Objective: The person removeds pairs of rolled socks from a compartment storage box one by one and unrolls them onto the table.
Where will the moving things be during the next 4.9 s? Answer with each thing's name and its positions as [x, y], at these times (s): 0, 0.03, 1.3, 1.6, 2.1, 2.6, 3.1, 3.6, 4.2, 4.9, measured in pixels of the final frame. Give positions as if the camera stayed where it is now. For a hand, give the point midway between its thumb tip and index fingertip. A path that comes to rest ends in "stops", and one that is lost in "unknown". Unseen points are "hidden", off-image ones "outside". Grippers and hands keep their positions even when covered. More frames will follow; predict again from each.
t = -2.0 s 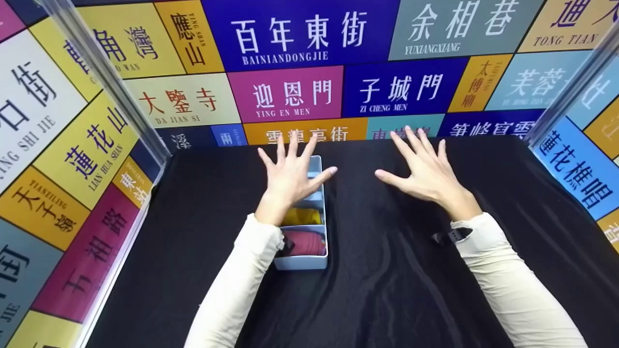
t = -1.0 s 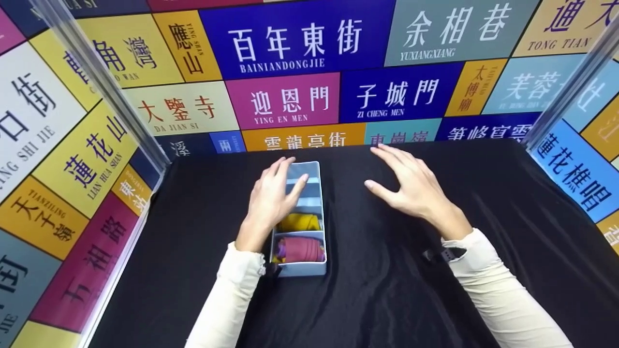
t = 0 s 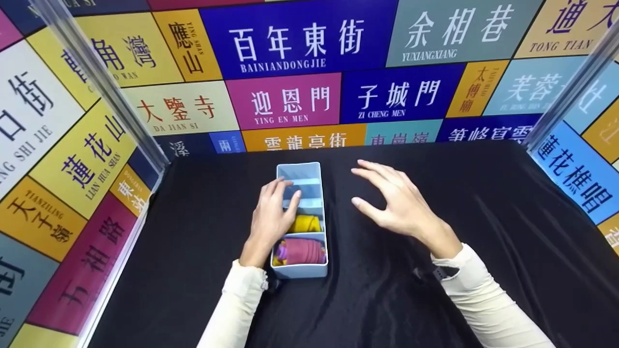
left hand: [302, 184] [302, 184] [297, 192] [297, 192] [297, 193] stops
right hand: [359, 182] [358, 183] [323, 222] [318, 239] [311, 247] [308, 248] [311, 253] [316, 252] [314, 253] [313, 242]

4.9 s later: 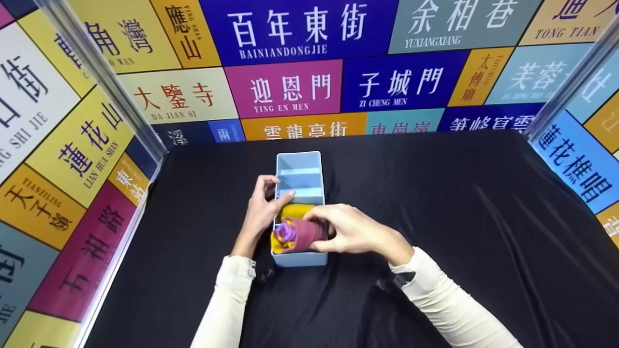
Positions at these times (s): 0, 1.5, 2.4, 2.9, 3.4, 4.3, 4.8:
pink sock with purple cuff and yellow toe: [300, 234] [357, 213] [366, 216] [368, 216] [375, 215] [372, 210] [370, 208]
left hand: [293, 183] [289, 185] [290, 182] [312, 185] [368, 212] [377, 237] [380, 239]
right hand: [314, 230] [369, 210] [377, 210] [377, 212] [376, 212] [380, 203] [379, 203]

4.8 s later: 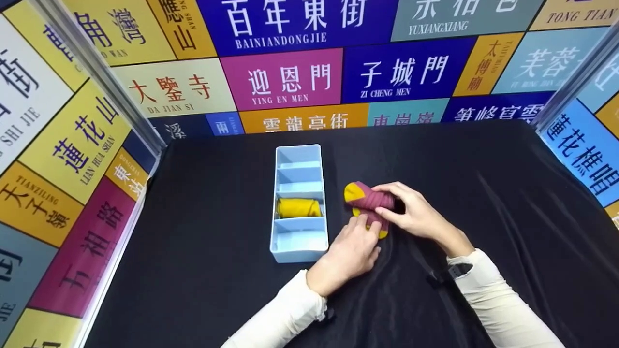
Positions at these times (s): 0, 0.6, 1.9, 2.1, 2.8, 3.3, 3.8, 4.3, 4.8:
pink sock with purple cuff and yellow toe: [371, 203] [372, 208] [370, 209] [370, 209] [365, 201] [360, 195] stops
right hand: [381, 197] [382, 194] [389, 194] [388, 194] [378, 184] [377, 174] [382, 167] [389, 165] [387, 163]

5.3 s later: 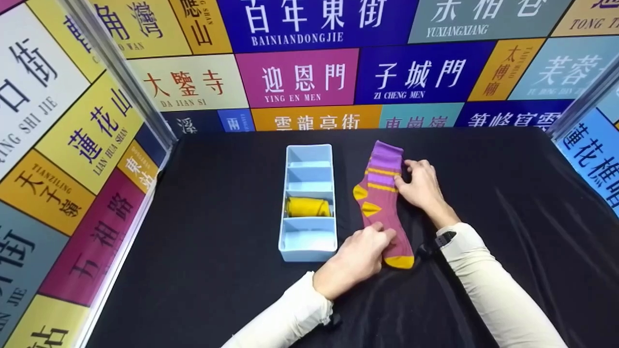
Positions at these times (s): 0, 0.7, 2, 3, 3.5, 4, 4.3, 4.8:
pink sock with purple cuff and yellow toe: [384, 208] [385, 204] [406, 209] [408, 215] stops
left hand: [391, 243] [395, 243] [423, 253] [424, 261] [428, 270] [433, 273] [416, 245] [383, 218]
right hand: [406, 166] [409, 162] [422, 169] [421, 173] [420, 176] [420, 176] [415, 174] [388, 174]

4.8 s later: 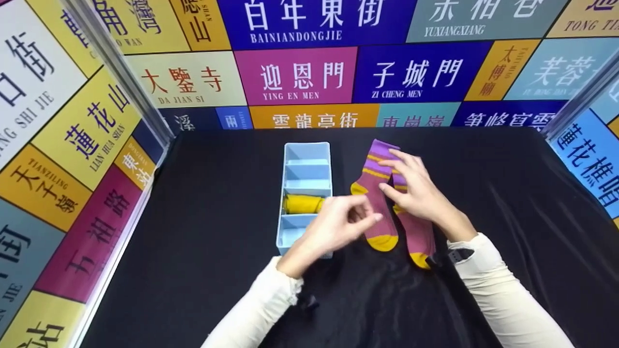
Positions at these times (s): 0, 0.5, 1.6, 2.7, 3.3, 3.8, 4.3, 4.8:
left hand: [381, 215] [327, 186] [297, 177] stops
right hand: [386, 172] [360, 179] [322, 199] [313, 196] [307, 203] [310, 207] [309, 202] [321, 187]

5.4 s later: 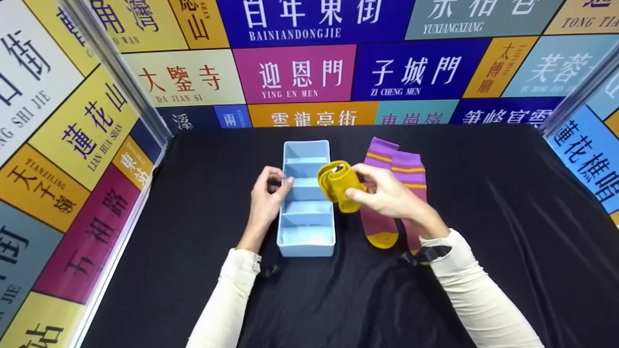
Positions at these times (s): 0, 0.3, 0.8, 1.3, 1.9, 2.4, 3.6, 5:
pair of mustard yellow socks: [341, 186] [359, 185] [395, 190] [429, 197] [451, 210] [456, 216] stops
left hand: [295, 175] [294, 175] [295, 174] [293, 175] [298, 174] [330, 171] [456, 235] [455, 245]
right hand: [350, 184] [363, 181] [400, 182] [434, 186] [456, 196] [460, 199] [456, 210] [460, 193]

